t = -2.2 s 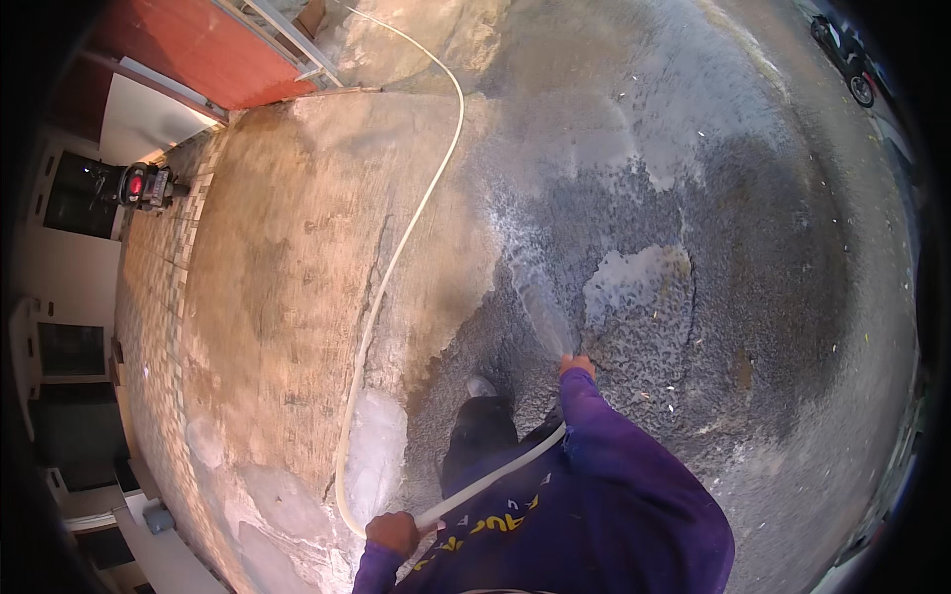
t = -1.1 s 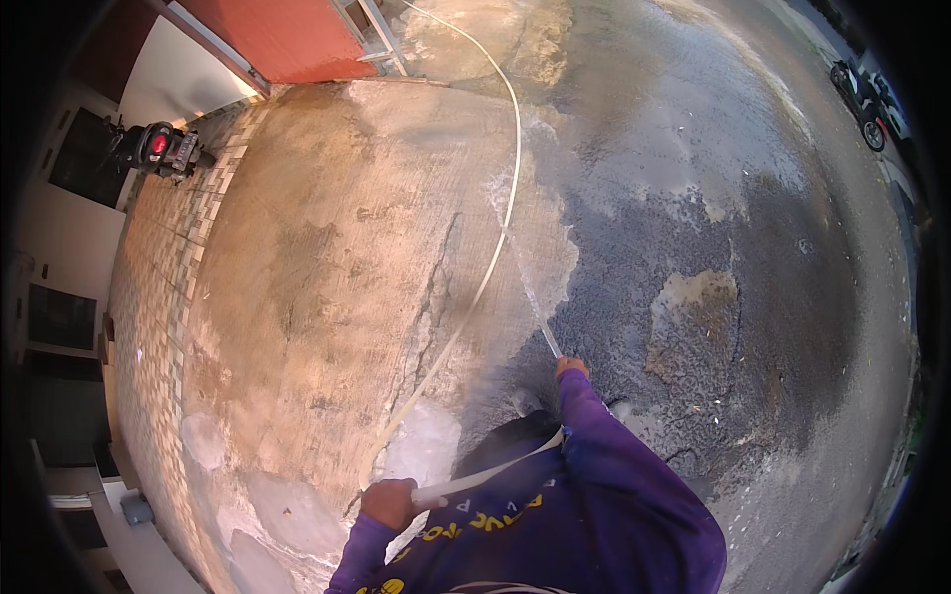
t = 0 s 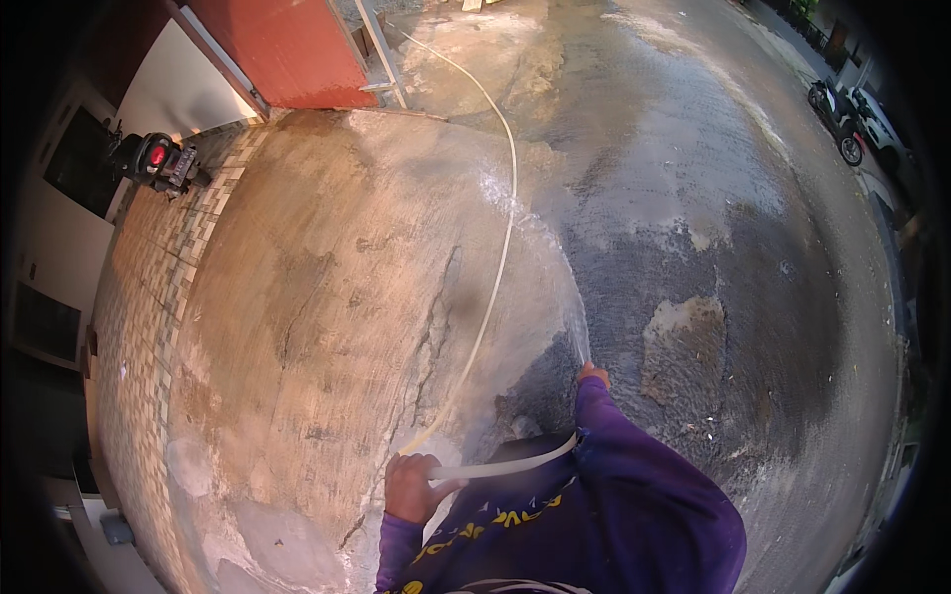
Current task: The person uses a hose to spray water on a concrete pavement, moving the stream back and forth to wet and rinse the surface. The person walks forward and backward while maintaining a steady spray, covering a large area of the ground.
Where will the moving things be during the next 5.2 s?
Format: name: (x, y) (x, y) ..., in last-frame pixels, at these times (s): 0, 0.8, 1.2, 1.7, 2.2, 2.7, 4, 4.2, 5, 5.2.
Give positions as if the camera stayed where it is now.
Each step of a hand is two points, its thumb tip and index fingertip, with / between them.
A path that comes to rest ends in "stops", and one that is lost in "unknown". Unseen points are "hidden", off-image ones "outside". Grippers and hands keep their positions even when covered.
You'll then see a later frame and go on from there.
long cream garden hose: (489, 312) (510, 296) (521, 279) (535, 264) (541, 260) (534, 271) (554, 293) (568, 280) (596, 257) (598, 254)
left hand: (467, 482)/(439, 477) (521, 461)/(496, 446) (537, 422)/(512, 410) (567, 387)/(541, 375) (573, 382)/(548, 369) (569, 402)/(542, 392) (623, 467)/(599, 452) (642, 452)/(617, 437) (691, 419)/(670, 404) (694, 415)/(674, 401)
right hand: (587, 361)/(591, 376) (635, 389)/(641, 403) (636, 374)/(640, 389) (634, 363)/(638, 376) (626, 358)/(628, 370) (615, 352)/(620, 362) (661, 364)/(661, 369) (671, 371)/(672, 379) (690, 371)/(690, 380) (692, 363)/(690, 371)

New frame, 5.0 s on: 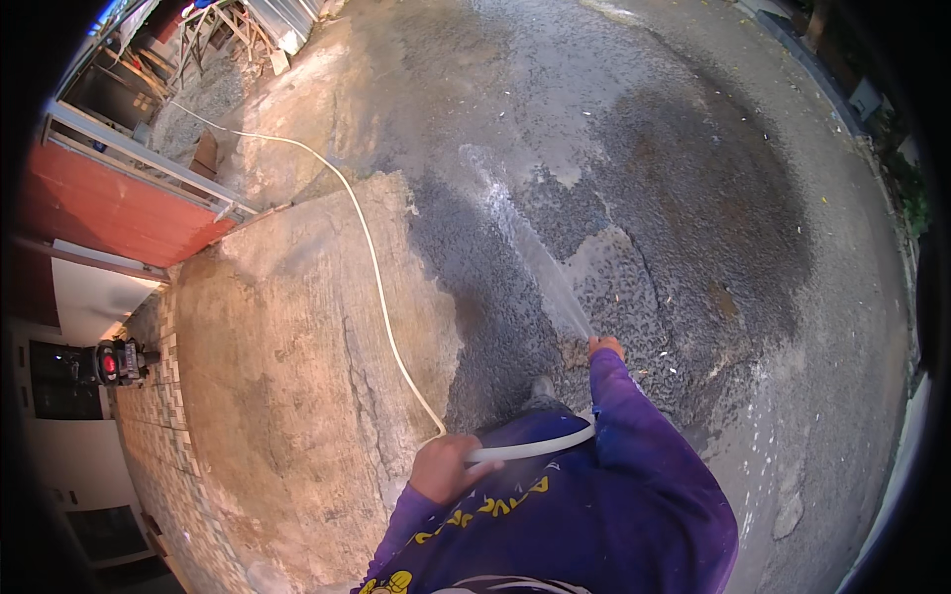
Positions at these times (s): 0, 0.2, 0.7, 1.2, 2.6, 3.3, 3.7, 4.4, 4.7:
right hand: (588, 336)/(597, 341) (584, 328)/(591, 334) (579, 332)/(587, 335) (566, 317)/(571, 320) (593, 334)/(598, 338) (606, 346)/(614, 358) (601, 337)/(607, 343) stops

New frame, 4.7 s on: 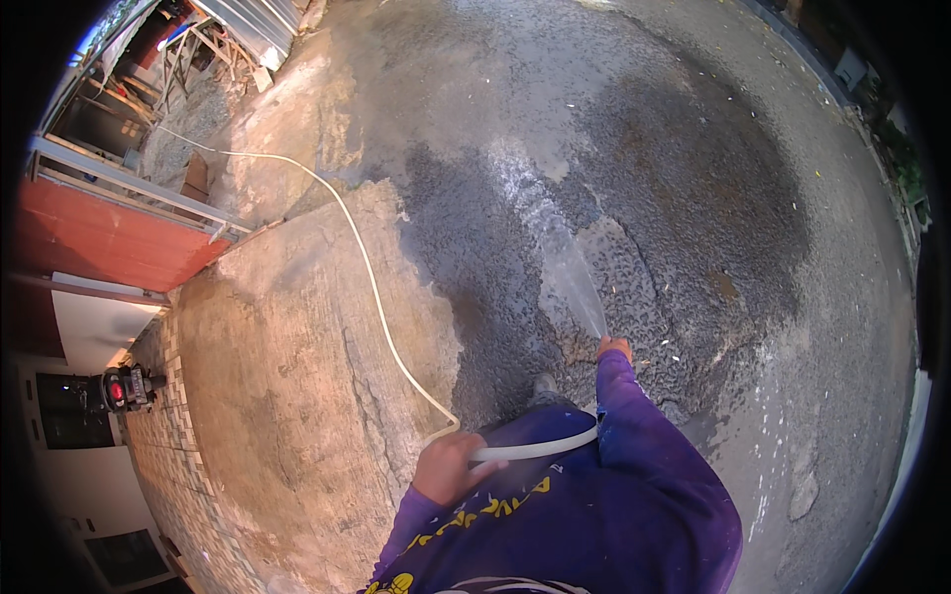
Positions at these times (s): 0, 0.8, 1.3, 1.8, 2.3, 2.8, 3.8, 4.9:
long cream garden hose: (385, 325) (385, 317) (386, 312) (387, 311) (389, 310) (385, 298) (371, 238) (409, 256)
left hand: (504, 464)/(481, 453) (508, 455)/(485, 444) (513, 453)/(490, 441) (517, 452)/(494, 440) (520, 451)/(496, 440) (524, 435)/(502, 424) (511, 315)/(492, 305) (594, 350)/(568, 339)
right hand: (605, 334)/(611, 343) (620, 335)/(627, 345) (624, 331)/(628, 341) (621, 332)/(626, 339) (627, 336)/(632, 344) (634, 334)/(642, 345) (648, 278)/(657, 285) (655, 285)/(662, 289)

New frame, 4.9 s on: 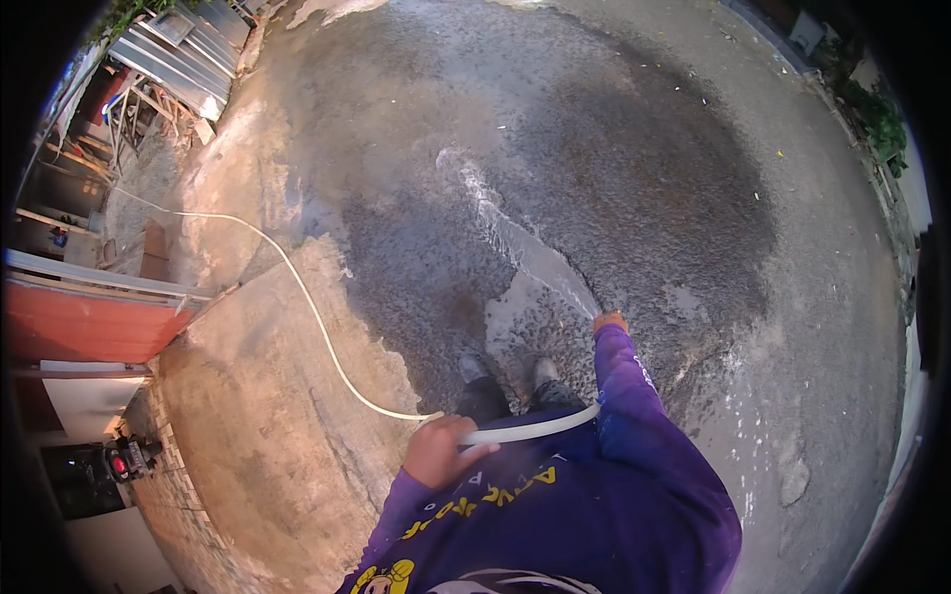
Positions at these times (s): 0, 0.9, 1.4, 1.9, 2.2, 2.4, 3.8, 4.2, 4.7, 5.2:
left hand: (495, 449)/(471, 439) (501, 454)/(475, 446) (505, 460)/(479, 451) (505, 464)/(479, 455) (505, 464)/(480, 456) (509, 463)/(483, 457) (520, 452)/(496, 443) stops
right hand: (595, 318)/(604, 319) (584, 316)/(592, 317) (581, 320)/(588, 322) (581, 318)/(587, 319) (592, 314)/(596, 314) (592, 312)/(598, 313) (595, 314)/(599, 315) (587, 314)/(591, 315) (580, 311)/(584, 310) (569, 313)/(573, 314)

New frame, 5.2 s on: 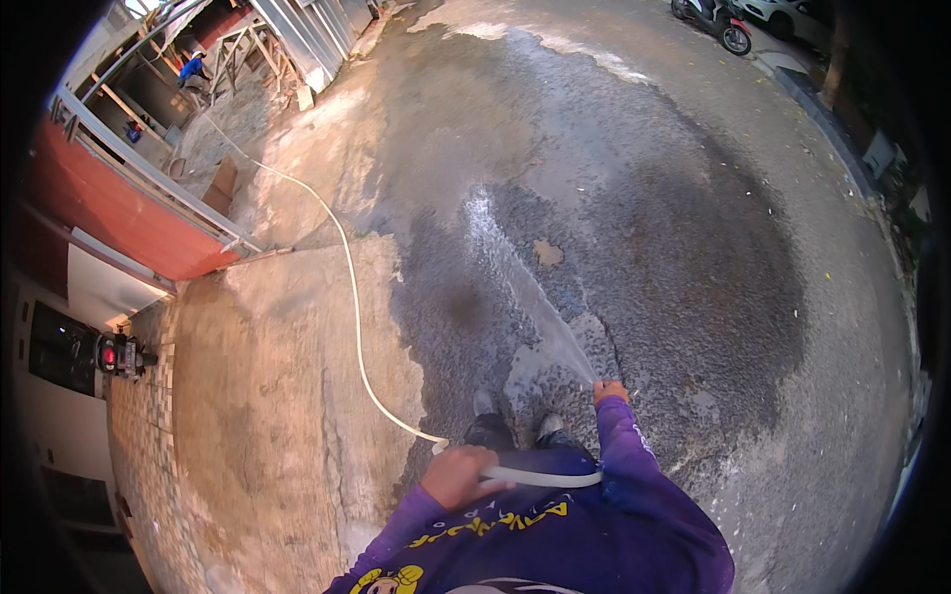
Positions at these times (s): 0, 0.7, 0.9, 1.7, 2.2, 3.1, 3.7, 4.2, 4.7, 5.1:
left hand: (511, 484)/(490, 470) (510, 487)/(486, 476) (507, 488)/(483, 477) (493, 491)/(466, 480) (486, 491)/(460, 478) (483, 487)/(458, 476) (481, 487)/(454, 475) (478, 486)/(453, 475) (496, 482)/(471, 469) (493, 480)/(467, 468)
right hand: (596, 382)/(599, 384) (583, 378)/(585, 383) (574, 374)/(576, 378) (547, 378)/(551, 379) (539, 374)/(541, 380) (538, 373)/(539, 380) (524, 370)/(525, 376) (536, 370)/(536, 379) (562, 369)/(561, 377) (556, 364)/(556, 372)

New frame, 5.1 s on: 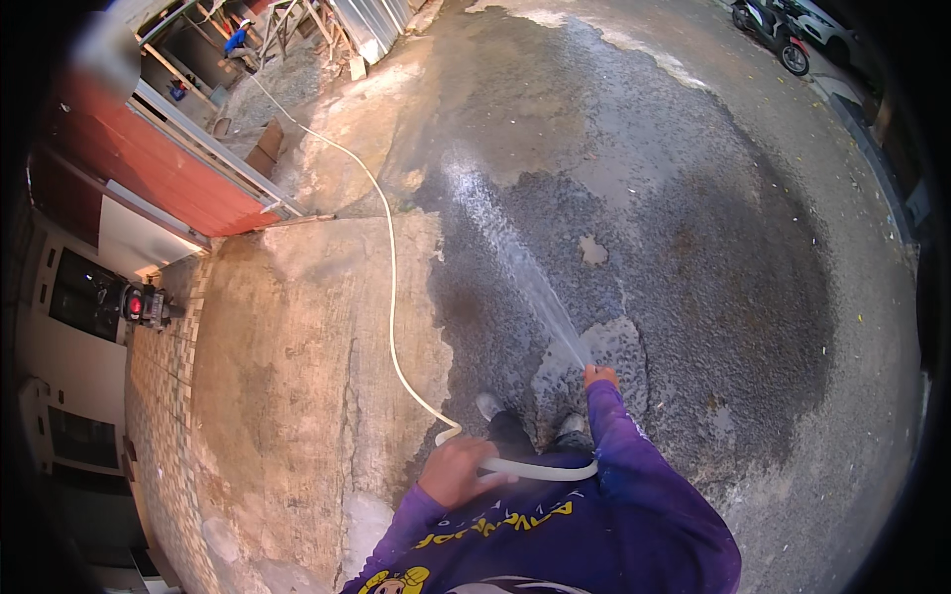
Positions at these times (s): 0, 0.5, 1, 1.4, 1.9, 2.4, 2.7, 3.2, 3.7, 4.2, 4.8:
right hand: (588, 366)/(586, 373) (584, 359)/(581, 369) (600, 371)/(597, 380) (599, 367)/(596, 376) (596, 364)/(592, 374) (591, 362)/(587, 370) (587, 361)/(585, 369) (588, 360)/(583, 370) (607, 367)/(602, 377) (610, 367)/(605, 376) (633, 381)/(633, 390)

